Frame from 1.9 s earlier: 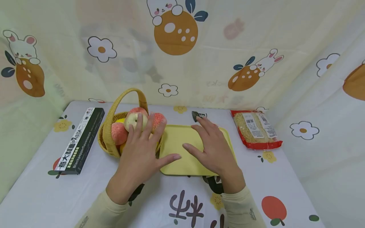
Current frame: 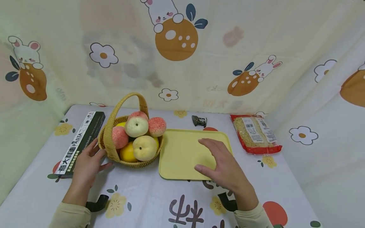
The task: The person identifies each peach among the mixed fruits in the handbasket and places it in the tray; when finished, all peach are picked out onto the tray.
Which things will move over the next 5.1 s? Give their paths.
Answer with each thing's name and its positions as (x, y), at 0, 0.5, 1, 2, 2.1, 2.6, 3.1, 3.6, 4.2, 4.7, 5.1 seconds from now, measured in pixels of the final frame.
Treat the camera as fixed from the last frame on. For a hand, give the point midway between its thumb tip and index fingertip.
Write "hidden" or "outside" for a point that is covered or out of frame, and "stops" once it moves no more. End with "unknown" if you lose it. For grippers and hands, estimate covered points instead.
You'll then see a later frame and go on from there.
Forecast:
small white and pink peach: (137, 126) (137, 126) (137, 126) (135, 127) (135, 127) (139, 121) (165, 115) (184, 122) (200, 133) (182, 133) (173, 133)
right hand: (202, 152) (200, 144) (179, 128) (138, 129) (138, 129) (143, 122) (167, 114) (186, 121) (202, 131) (185, 131) (177, 130)

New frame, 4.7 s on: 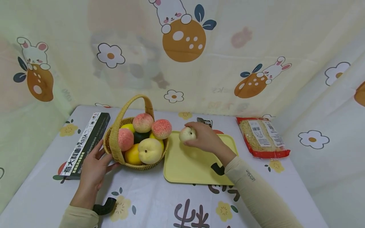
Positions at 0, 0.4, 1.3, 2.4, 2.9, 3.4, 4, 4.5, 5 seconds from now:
small white and pink peach: (188, 135) (179, 135) (177, 139) (177, 143) stops
right hand: (191, 133) (183, 132) (180, 135) (197, 138) (197, 131) (178, 125) (165, 125) (163, 127) (166, 125)

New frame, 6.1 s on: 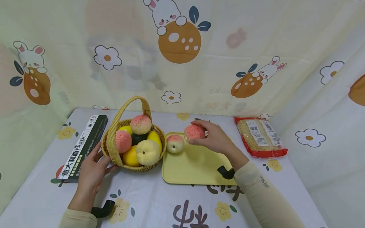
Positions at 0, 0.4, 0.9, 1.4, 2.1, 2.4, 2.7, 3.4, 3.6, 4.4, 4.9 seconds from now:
red-pink peach: (194, 134) (207, 139) (199, 140) (196, 139) (195, 144) stops
right hand: (196, 131) (208, 136) (201, 136) (198, 135) (200, 136) (204, 136) (211, 138) (208, 142) (202, 143) (174, 145) (160, 149)

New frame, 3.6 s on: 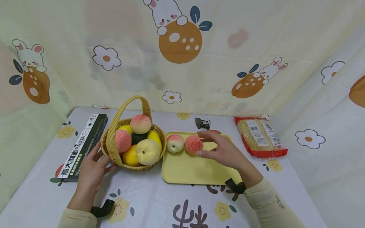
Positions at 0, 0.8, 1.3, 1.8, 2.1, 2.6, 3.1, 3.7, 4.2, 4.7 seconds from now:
pale yellow peach: (148, 152) (148, 152) (148, 152) (148, 152) (146, 154) (151, 150) (167, 148) (191, 147) (215, 144) (221, 146)
right hand: (202, 143) (174, 145) (160, 149) (153, 150) (149, 152) (154, 148) (170, 146) (193, 144) (215, 142) (223, 142)

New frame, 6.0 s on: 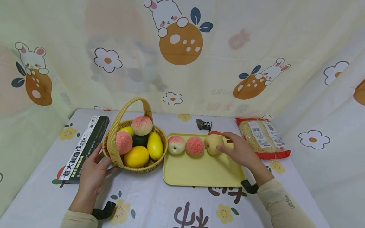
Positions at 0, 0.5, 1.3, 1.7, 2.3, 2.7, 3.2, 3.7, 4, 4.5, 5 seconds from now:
right hand: (223, 140) (226, 143) (207, 146) (187, 142) (157, 140) (142, 141) (130, 144) (125, 147) (125, 147) (126, 147) (132, 144)

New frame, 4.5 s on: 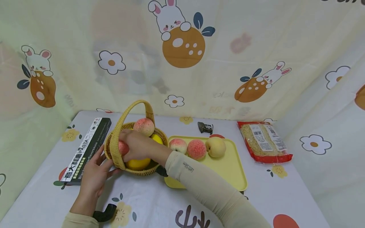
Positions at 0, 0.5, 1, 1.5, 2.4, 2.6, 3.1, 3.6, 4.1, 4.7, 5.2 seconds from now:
pink and cream peach: (124, 148) (131, 146) (148, 148) (165, 151) (190, 157) (189, 160) (181, 170) (177, 172) stops
right hand: (128, 149) (134, 146) (149, 147) (166, 149) (190, 155) (189, 158) (181, 167) (178, 171) (177, 170) (181, 166) (199, 165)

